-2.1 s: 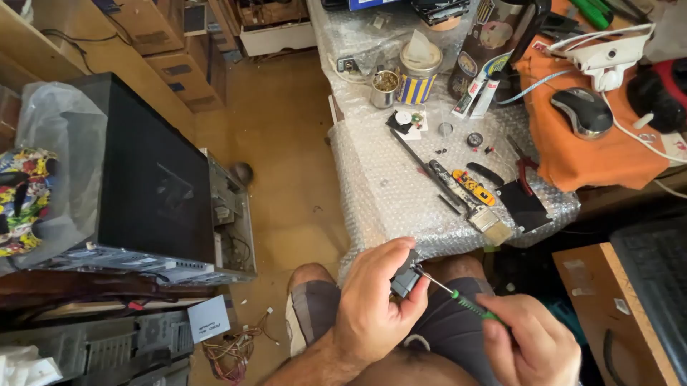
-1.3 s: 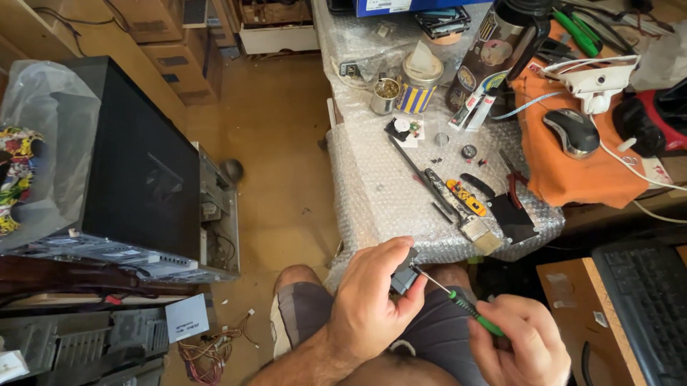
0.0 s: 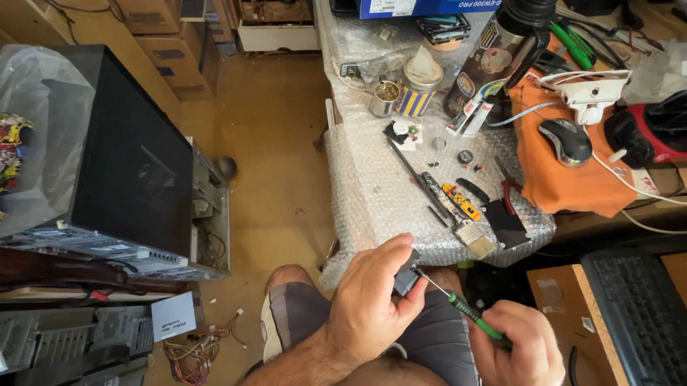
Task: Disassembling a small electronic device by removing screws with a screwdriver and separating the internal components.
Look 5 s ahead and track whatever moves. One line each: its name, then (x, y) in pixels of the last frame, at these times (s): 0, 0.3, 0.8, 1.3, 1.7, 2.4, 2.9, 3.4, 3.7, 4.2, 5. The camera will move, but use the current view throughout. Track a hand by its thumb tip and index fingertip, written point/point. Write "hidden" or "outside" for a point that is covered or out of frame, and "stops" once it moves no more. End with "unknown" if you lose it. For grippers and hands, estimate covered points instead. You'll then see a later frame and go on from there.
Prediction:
green and black screwdriver: (463, 307) (461, 306) (462, 307) (463, 304) (462, 306) (459, 307) (462, 311) (470, 321) (470, 320) (465, 315) (455, 305)
black toy car chassis with circuit board: (406, 278) (405, 278) (405, 276) (404, 275) (406, 278) (408, 280) (409, 285) (417, 293) (419, 295) (421, 287) (417, 280)
left hand: (421, 275)/(407, 249) (422, 274)/(407, 249) (422, 274)/(408, 248) (420, 272)/(405, 246) (422, 276)/(407, 250) (422, 277)/(410, 251) (426, 280)/(412, 256) (433, 289)/(421, 265) (440, 289)/(424, 267) (433, 278)/(422, 261) (430, 272)/(421, 255)
right hand: (473, 312)/(489, 314) (477, 321)/(473, 304) (466, 312)/(484, 307) (471, 317)/(481, 307) (478, 321)/(478, 308) (469, 319)/(469, 305) (465, 323)/(472, 313) (466, 332)/(479, 315) (480, 333)/(472, 322) (471, 326)/(467, 322) (454, 319)/(457, 309)

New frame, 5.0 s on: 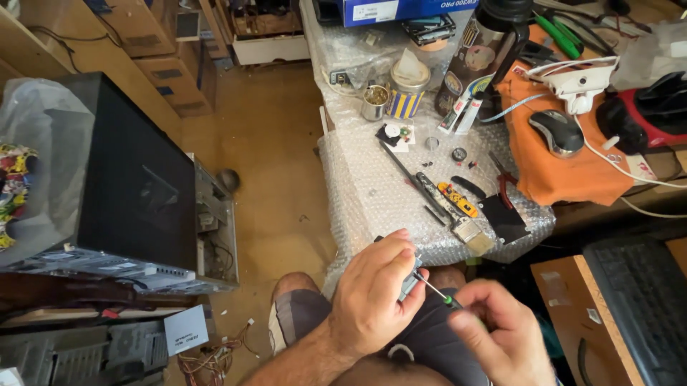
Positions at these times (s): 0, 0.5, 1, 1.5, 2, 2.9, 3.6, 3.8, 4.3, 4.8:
left hand: (422, 272)/(411, 256) (424, 259)/(415, 242) (429, 264)/(421, 248) (426, 264)/(418, 251) (426, 265)/(420, 250) (422, 266)/(417, 253) (420, 269)/(416, 253) (417, 269)/(415, 253) (418, 270)/(415, 255) (420, 265)/(411, 243)
right hand: (453, 317)/(456, 307) (453, 299)/(450, 308) (453, 307)/(450, 302) (457, 301)/(454, 311) (452, 313)/(451, 305) (456, 307)/(441, 307) (446, 309)/(449, 308) (454, 297)/(441, 313) (446, 305)/(446, 310) (448, 300)/(441, 302)

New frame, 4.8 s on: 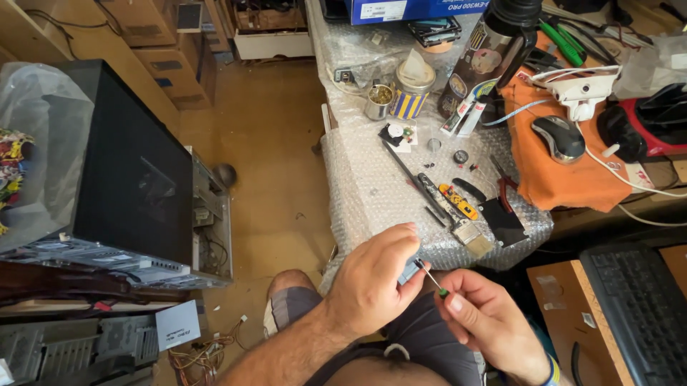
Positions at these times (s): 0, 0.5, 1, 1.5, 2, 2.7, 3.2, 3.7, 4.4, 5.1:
green and black screwdriver: (443, 294) (450, 266) (427, 242) (436, 232) (447, 214) (473, 233) (478, 245) (488, 238) (475, 217) (444, 240)
black toy car chassis with circuit board: (409, 270) (397, 257) (398, 254) (401, 260) (404, 238) (426, 239) (429, 249) (435, 259) (421, 274) (377, 295)
left hand: (423, 263)/(415, 241) (413, 261)/(402, 227) (387, 238)/(387, 204) (397, 261)/(394, 207) (383, 229)/(399, 187) (409, 263)/(425, 209) (413, 273)/(433, 219) (427, 287)/(447, 231) (416, 244)/(431, 205) (375, 256)/(381, 248)
right hand: (448, 299)/(441, 301) (429, 274)/(429, 248) (393, 254)/(409, 231) (399, 240)/(418, 224) (411, 220)/(427, 204) (441, 248)/(448, 221) (444, 262)/(452, 228) (467, 244)/(459, 240) (457, 226)/(459, 234) (446, 247)/(428, 245)

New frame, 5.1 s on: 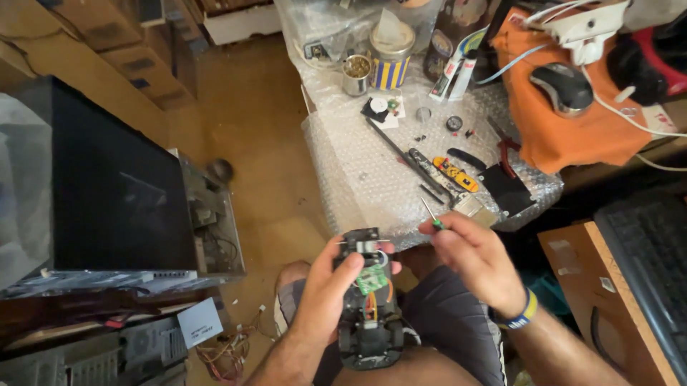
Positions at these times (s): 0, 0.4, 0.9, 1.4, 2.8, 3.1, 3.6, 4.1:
green and black screwdriver: (438, 224) (463, 219) (472, 192) (437, 161) (430, 162) (459, 141) (466, 146) (459, 148)
black toy car chassis with circuit board: (368, 297) (356, 251) (373, 211) stops
left hand: (361, 256)/(370, 243) (341, 204)/(346, 210) (361, 175)/(357, 165) (367, 172)/(356, 157) (387, 155)/(390, 142) (384, 137)/(389, 136) (388, 136)/(385, 140) (390, 153)/(379, 153)
right hand: (441, 233)/(422, 231) (471, 229)/(468, 212) (483, 205)/(484, 193) (439, 166)/(437, 154) (441, 168)/(441, 159) (471, 152)/(471, 143) (476, 155)/(480, 147) (464, 155)/(464, 147)

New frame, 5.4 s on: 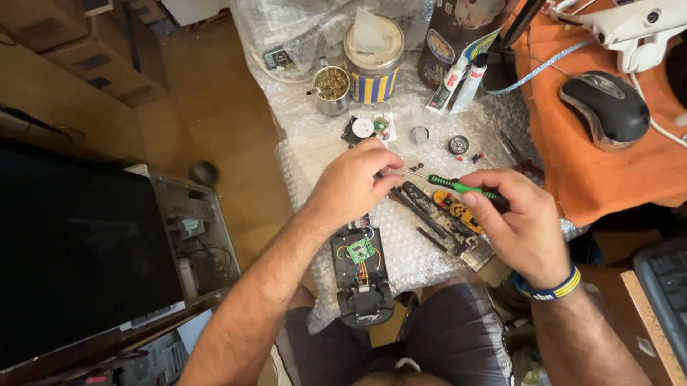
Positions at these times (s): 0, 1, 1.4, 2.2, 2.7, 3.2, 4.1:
green and black screwdriver: (453, 186) (454, 193) (452, 197) (454, 202) (457, 203) (463, 196) (485, 200)
left hand: (403, 181)/(400, 169) (396, 182)/(402, 176) (397, 190)/(397, 190) (399, 194)/(392, 193) (402, 196)/(387, 195) (408, 191)/(405, 186) (379, 174)/(374, 176)
right hand: (466, 195)/(465, 183) (469, 202)/(467, 191) (467, 205)/(465, 194) (471, 211)/(468, 200) (471, 216)/(469, 202) (480, 203)/(481, 193) (498, 208)/(502, 197)

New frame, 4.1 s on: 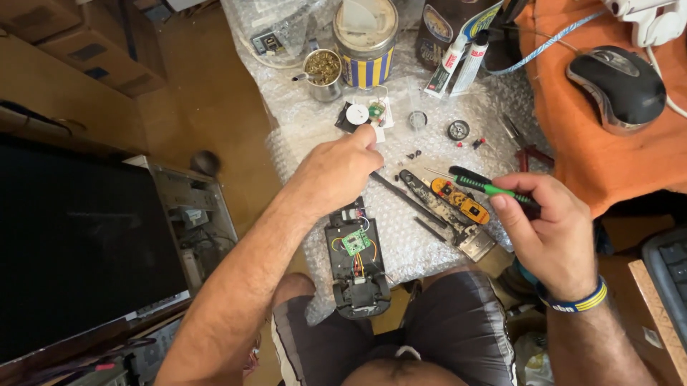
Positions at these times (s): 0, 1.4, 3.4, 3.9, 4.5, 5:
green and black screwdriver: (483, 188) (486, 196) hidden hidden (395, 174) (424, 231)
long thin black rod: (399, 192) (314, 220) stops
left hand: (372, 163)/(367, 165) (393, 172)/(398, 172) outside outside outside (270, 222)/(279, 215)

